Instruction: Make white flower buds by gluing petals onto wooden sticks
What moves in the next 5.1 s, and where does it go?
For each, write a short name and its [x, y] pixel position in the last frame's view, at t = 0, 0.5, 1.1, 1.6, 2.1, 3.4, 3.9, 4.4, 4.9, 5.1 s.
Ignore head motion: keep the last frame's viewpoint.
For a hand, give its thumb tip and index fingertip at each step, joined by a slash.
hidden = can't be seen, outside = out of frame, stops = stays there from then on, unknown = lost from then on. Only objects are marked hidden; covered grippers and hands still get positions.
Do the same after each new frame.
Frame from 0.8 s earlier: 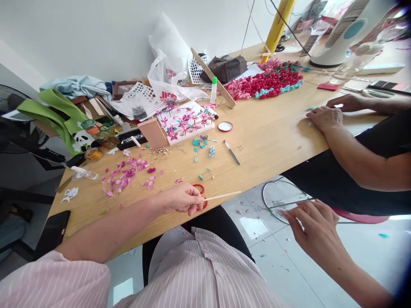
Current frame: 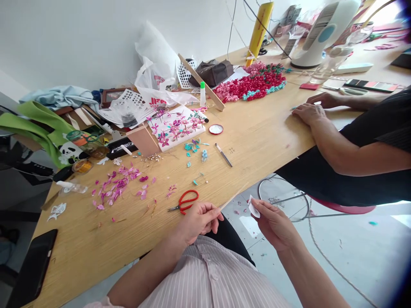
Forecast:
thin wooden stick: [231, 198] [231, 193] [228, 185] [232, 186] [234, 190] [232, 193] [234, 198] [232, 200] [237, 202] [234, 205]
small white tissue: [254, 208] [244, 203] [231, 201] [236, 204] [236, 196] [231, 192] [234, 191] [235, 193] [238, 192] [240, 194]
left hand: [224, 210]/[221, 221] [223, 205]/[223, 216] [228, 200]/[227, 204] [224, 197]/[225, 217] [227, 202]/[234, 213] [224, 205]/[226, 222] [224, 209]/[230, 221] [220, 210]/[224, 212] [230, 209]/[227, 219] [229, 209]/[230, 224]
right hand: [253, 199]/[249, 203] [245, 194]/[245, 202] [236, 197]/[236, 205] [241, 194]/[243, 195] [236, 194]/[238, 194] [233, 195]/[236, 194] [235, 194]/[242, 197] [234, 196]/[234, 197] [238, 194]/[239, 197] [239, 195]/[239, 198]

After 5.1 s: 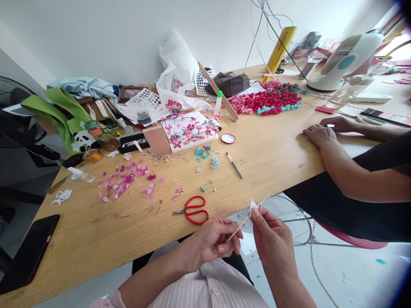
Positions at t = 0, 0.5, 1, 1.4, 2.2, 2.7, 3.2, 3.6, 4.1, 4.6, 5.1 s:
thin wooden stick: [247, 218] [244, 218] [238, 213] [237, 212] [230, 214] [227, 219] [232, 218] [233, 221] [224, 215] [220, 217] [219, 226]
small white tissue: [253, 207] [254, 206] [246, 203] [246, 200] [238, 203] [237, 210] [240, 211] [239, 213] [229, 211] [228, 211] [230, 217]
left hand: [242, 222]/[240, 237] [241, 223]/[236, 236] [232, 222]/[230, 217] [228, 219]/[225, 230] [218, 223]/[215, 228] [214, 231]/[217, 232] [218, 230]/[216, 238] [223, 231]/[216, 240] [212, 225]/[208, 235] [206, 228]/[207, 238] [214, 236]/[205, 243]
right hand: [254, 209]/[251, 212] [253, 206]/[253, 207] [248, 203]/[247, 205] [247, 200]/[246, 203] [241, 206]/[236, 213] [238, 212]/[235, 223] [240, 212]/[237, 221] [241, 213]/[238, 225] [234, 212]/[230, 220] [223, 213]/[222, 210] [225, 219]/[226, 219]

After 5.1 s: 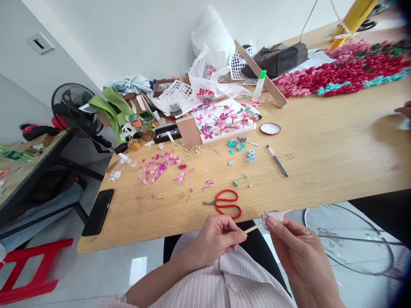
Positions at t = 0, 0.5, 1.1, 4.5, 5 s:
small white tissue: [272, 218] [278, 219] [272, 216] hidden [273, 181]
left hand: [252, 234]/[239, 239] [249, 241]/[246, 249] [250, 248]/[243, 233] [169, 110]/[169, 113] [172, 103]/[171, 105]

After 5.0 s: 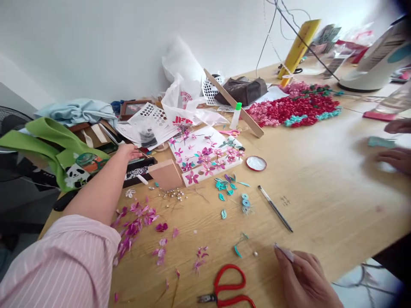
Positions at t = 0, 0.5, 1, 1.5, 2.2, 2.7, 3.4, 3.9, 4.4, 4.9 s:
small white tissue: [285, 253] [297, 257] [302, 263] [322, 285] [316, 280] [307, 276] [262, 253] [263, 255] [255, 259] [255, 258]
pearl-tipped wire pin: [255, 252] [255, 252] [255, 252] [255, 252] hidden hidden [250, 248] [251, 254] [247, 256] [244, 254]
left hand: [143, 135]/[143, 136] [105, 127]/[94, 123] [164, 275]/[164, 270] [251, 264]/[247, 270] [247, 248]/[246, 250] [249, 253]/[246, 251] [243, 262]/[245, 262] [239, 262]/[241, 260] [239, 264]/[241, 263] [232, 262]/[234, 260]
right hand: [276, 253]/[276, 253] [288, 258]/[287, 260] [293, 260]/[292, 263] [309, 282]/[306, 280] [307, 283]/[302, 277] [301, 282]/[295, 277] [260, 260]/[258, 256] [264, 264]/[257, 254] [256, 269]/[246, 256] [254, 267]/[245, 254]

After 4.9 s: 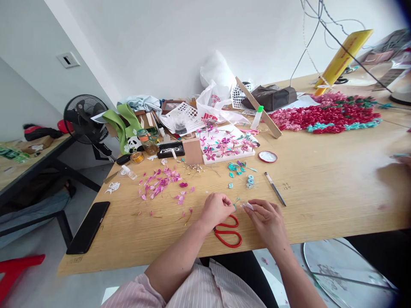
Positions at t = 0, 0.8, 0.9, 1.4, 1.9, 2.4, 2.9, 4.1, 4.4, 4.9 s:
pearl-tipped wire pin: [241, 206] [237, 205] [238, 204] [234, 203] [238, 208] hidden hidden [249, 213] [250, 213] [242, 216]
left hand: [231, 209]/[233, 209] [231, 211]/[233, 211] [230, 210]/[231, 210] [225, 206]/[227, 208] [237, 213]/[237, 214] [235, 210]/[236, 214] [235, 210]/[238, 216] [241, 216]/[244, 221] [242, 217]/[245, 222] [246, 214]/[242, 216]
right hand: [245, 207]/[242, 207] [241, 205]/[237, 206] [242, 204]/[238, 205] [242, 204]/[240, 205] [238, 208]/[236, 214] [253, 207]/[241, 209] [242, 210]/[238, 206] [253, 206]/[253, 210] [256, 204]/[256, 210] [256, 210]/[255, 213]

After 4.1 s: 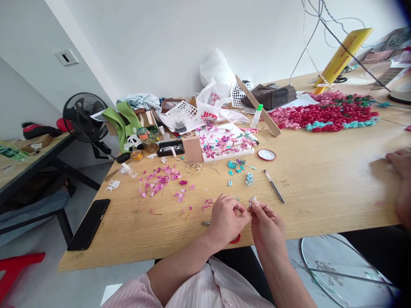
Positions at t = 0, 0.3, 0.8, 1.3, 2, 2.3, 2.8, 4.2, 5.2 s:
small white tissue: [253, 202] [255, 201] [253, 206] [256, 204] [243, 208] [243, 210] [283, 200] [277, 218] hidden
pearl-tipped wire pin: [249, 210] [249, 210] [242, 213] [238, 215] [239, 216] [240, 219] [227, 214] [228, 188] [227, 183]
left hand: [240, 213]/[243, 218] [241, 213]/[244, 218] [246, 210]/[241, 213] [243, 211]/[239, 215] [243, 215]/[237, 220] [243, 218]/[239, 221] [229, 213]/[226, 215] [236, 198]/[239, 196] [182, 220]/[185, 216]
right hand: [252, 202]/[253, 207] [255, 201]/[255, 207] [255, 206]/[254, 209] [256, 205]/[254, 206] [244, 211]/[241, 212] [244, 212]/[243, 217] [279, 200]/[282, 205] [279, 219]/[278, 219] [260, 252]/[265, 258]

